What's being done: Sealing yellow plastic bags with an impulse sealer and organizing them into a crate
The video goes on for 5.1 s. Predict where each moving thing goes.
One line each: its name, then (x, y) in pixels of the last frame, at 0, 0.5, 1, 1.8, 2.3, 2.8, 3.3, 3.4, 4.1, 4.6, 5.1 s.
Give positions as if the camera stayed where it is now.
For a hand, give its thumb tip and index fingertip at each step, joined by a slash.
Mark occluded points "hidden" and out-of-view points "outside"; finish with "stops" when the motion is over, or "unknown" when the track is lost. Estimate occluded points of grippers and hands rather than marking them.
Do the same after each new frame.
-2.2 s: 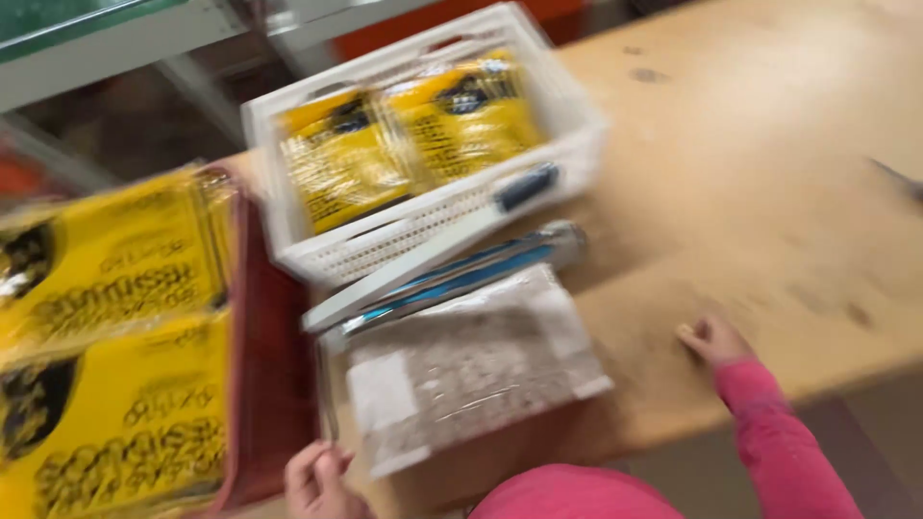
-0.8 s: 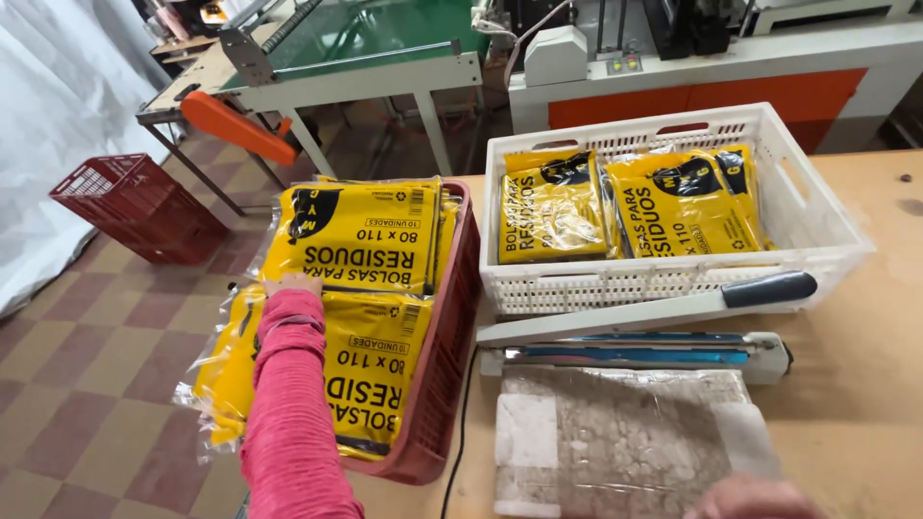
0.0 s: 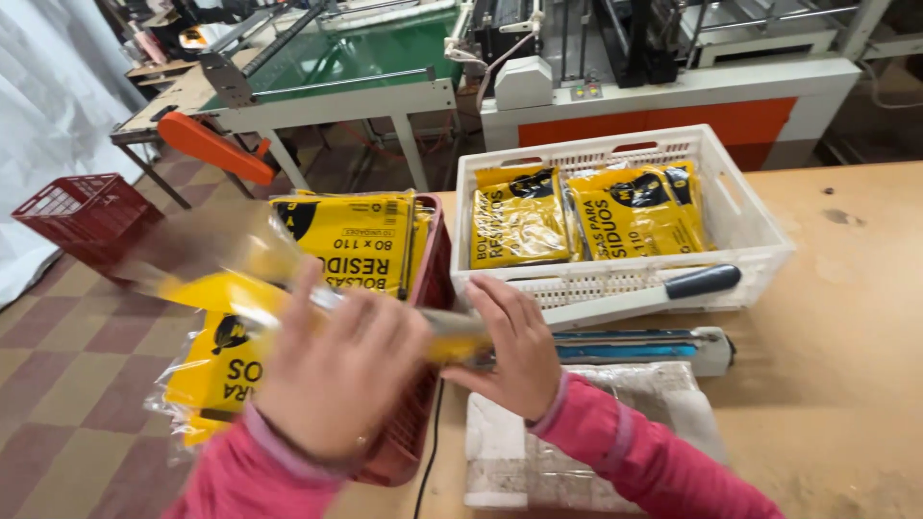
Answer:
yellow pack of garbage bags: (296, 303) (577, 429) (578, 456) (589, 460) stops
impulse sealer with gray lever and black handle: (606, 306) (606, 306) (606, 306) (606, 306) (606, 306) (606, 306) (581, 325) stops
left hand: (392, 310)/(399, 320) (510, 407)/(511, 388) (520, 385)/(511, 388) (509, 368)/(505, 375) (510, 359)/(505, 370) (509, 360)/(505, 370) (508, 360)/(506, 368) (511, 365)/(506, 373) (536, 398)/(510, 405) (540, 401)/(509, 406) (548, 403)/(515, 404)
right hand: (435, 372)/(468, 288) (615, 436)/(616, 426) (637, 389)/(642, 386) (645, 354)/(645, 353) (640, 347)/(638, 346) (607, 314)/(612, 316) (584, 319)/(602, 329) stops

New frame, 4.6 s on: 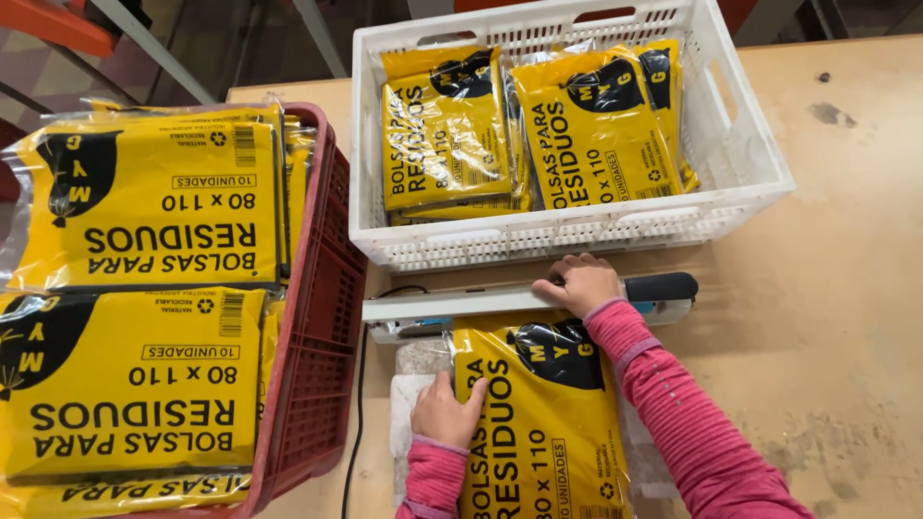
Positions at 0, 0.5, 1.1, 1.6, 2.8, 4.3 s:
yellow pack of garbage bags: (538, 421) (537, 418) (542, 396) (519, 370) (461, 157) (461, 157)
yellow pack of garbage bags: (127, 383) (127, 383) (127, 383) (127, 383) (171, 356) (543, 424)
impulse sealer with gray lever and black handle: (529, 298) (529, 301) (553, 298) stops
left hand: (483, 379)/(449, 379) (493, 385)/(455, 382) (479, 397)/(473, 390) (432, 449)/(412, 423) (83, 388)/(9, 402) (462, 333)/(456, 332)
right hand: (530, 284)/(554, 286) (530, 285)/(552, 284) (576, 329)/(571, 317) (574, 413)/(580, 391) (574, 414)/(566, 405) (582, 372)/(610, 347)

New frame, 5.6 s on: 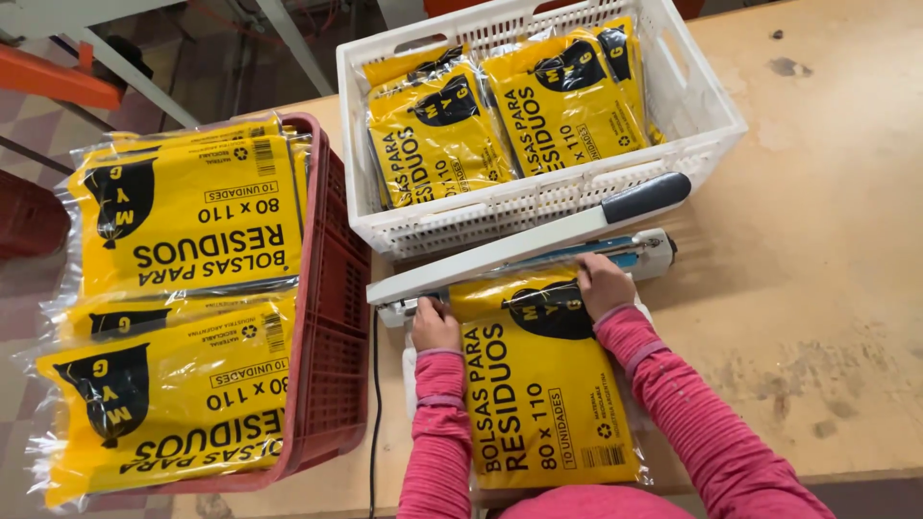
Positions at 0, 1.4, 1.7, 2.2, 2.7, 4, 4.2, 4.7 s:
yellow pack of garbage bags: (541, 378) (543, 377) (543, 375) (545, 384) (544, 384) (539, 367) (539, 265) (584, 91)
impulse sealer with gray lever and black handle: (529, 242) (520, 260) (518, 262) (518, 263) (519, 264) (540, 246) stops
left hand: (446, 308)/(439, 310) (455, 309)/(439, 307) (465, 332)/(458, 342) (451, 336)/(455, 344) (488, 343)/(454, 340) (474, 385)/(464, 374) (421, 397)/(389, 376) (222, 305)/(213, 313)
right hand: (578, 268)/(577, 262) (523, 243)/(551, 241) (520, 248)/(548, 246) (521, 249)/(547, 248) (521, 249)/(547, 249) (585, 379)/(590, 352) (610, 295)/(619, 267) (665, 77)/(693, 54)

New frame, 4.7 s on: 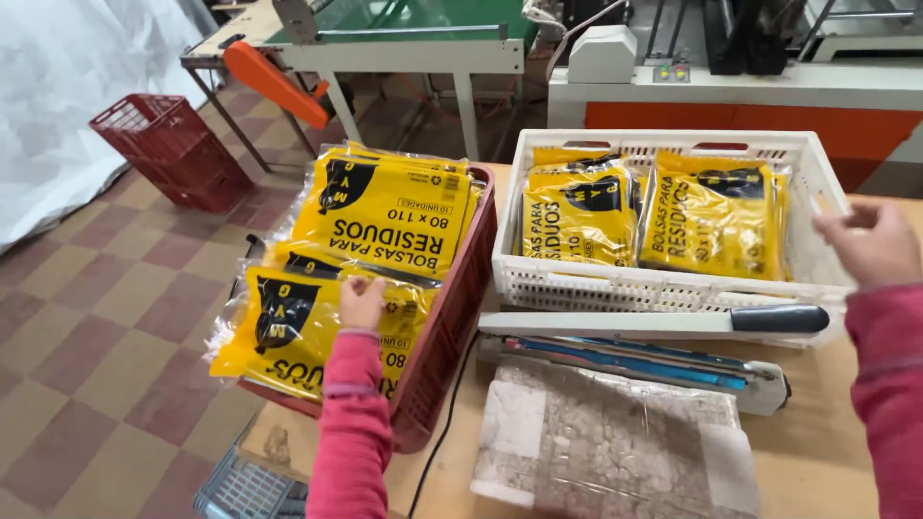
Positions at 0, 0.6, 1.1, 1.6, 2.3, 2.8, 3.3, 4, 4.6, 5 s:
yellow pack of garbage bags: (325, 334) (338, 340) (338, 333) (510, 337) (613, 474) (606, 475) (620, 470) stops
impulse sealer with gray lever and black handle: (653, 324) (653, 324) (653, 324) (653, 324) (653, 324) (653, 324) (653, 324) (659, 322) (631, 345) (631, 349)
left hand: (379, 277)/(368, 281) (361, 306)/(340, 273) (303, 293)/(315, 283) (569, 345)/(568, 353) (572, 426)/(571, 416) (548, 364)/(544, 367) (550, 353)/(540, 359) (549, 352)/(538, 359) (556, 352)/(544, 361) (576, 403)/(543, 401)
right hand: (816, 219)/(848, 209) (860, 443)/(846, 424) (723, 436)/(715, 418) (578, 374)/(605, 317) (669, 470)/(679, 460) (686, 394)/(693, 394) (692, 376)/(686, 367) (669, 300)/(678, 303) (643, 327)/(660, 339) (637, 329)/(659, 341)

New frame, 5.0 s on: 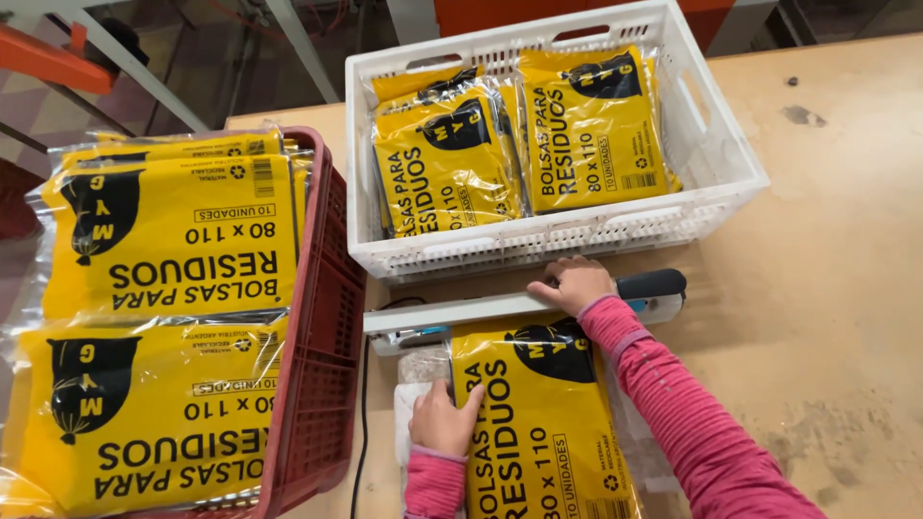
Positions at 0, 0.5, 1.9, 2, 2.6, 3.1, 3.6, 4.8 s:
yellow pack of garbage bags: (541, 424) (541, 425) (543, 420) (534, 417) (535, 423) (540, 356) (452, 145) (452, 145)
yellow pack of garbage bags: (147, 414) (147, 414) (147, 414) (147, 414) (147, 414) (147, 414) (147, 414) outside
impulse sealer with gray lever and black handle: (525, 304) (524, 304) (538, 284) stops
left hand: (482, 386)/(450, 389) (486, 390)/(448, 387) (478, 410)/(466, 410) (476, 424)/(461, 423) (420, 384)/(424, 385) (324, 458)/(317, 441) (153, 494)/(125, 496) (51, 462)/(19, 511)
right hand: (526, 285)/(550, 286) (526, 286)/(548, 289) (581, 379)/(596, 348) (581, 403)/(601, 361) (583, 428)/(580, 400) (595, 372)/(598, 380) (529, 92)/(556, 78) outside/(340, 463)

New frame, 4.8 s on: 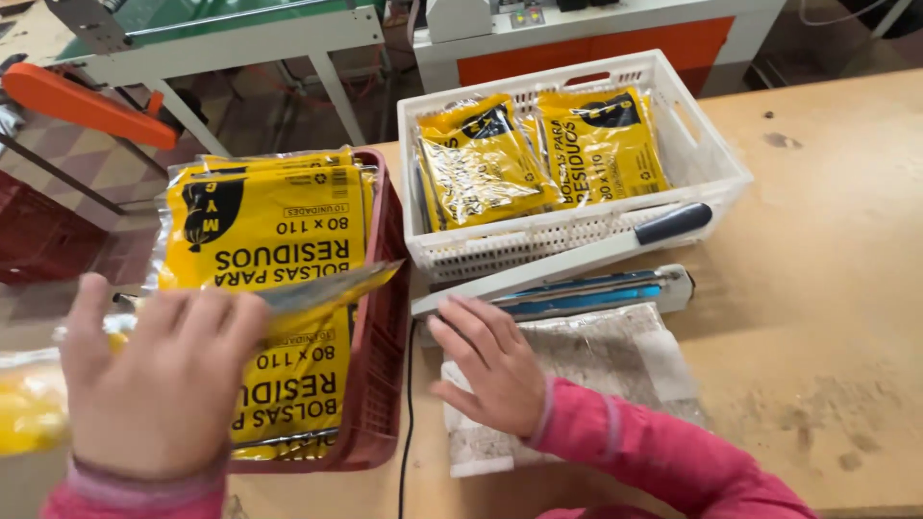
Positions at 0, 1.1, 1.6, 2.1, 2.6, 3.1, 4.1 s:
yellow pack of garbage bags: (209, 329) (559, 400) (563, 392) stops
impulse sealer with gray lever and black handle: (564, 264) (564, 264) (564, 264) (564, 264) (564, 264) (564, 264) (549, 291)
left hand: (252, 297)/(237, 320) (486, 345)/(475, 346) (476, 323)/(470, 325) (477, 324)/(471, 329) (479, 329)/(471, 328) (482, 320)/(475, 326) (505, 338)/(483, 346)
right hand: (429, 390)/(433, 323) (604, 334)/(611, 328) (609, 296)/(615, 298) (608, 291)/(606, 280) (607, 290)/(601, 288) (599, 273)/(599, 271) (546, 270)/(567, 274)

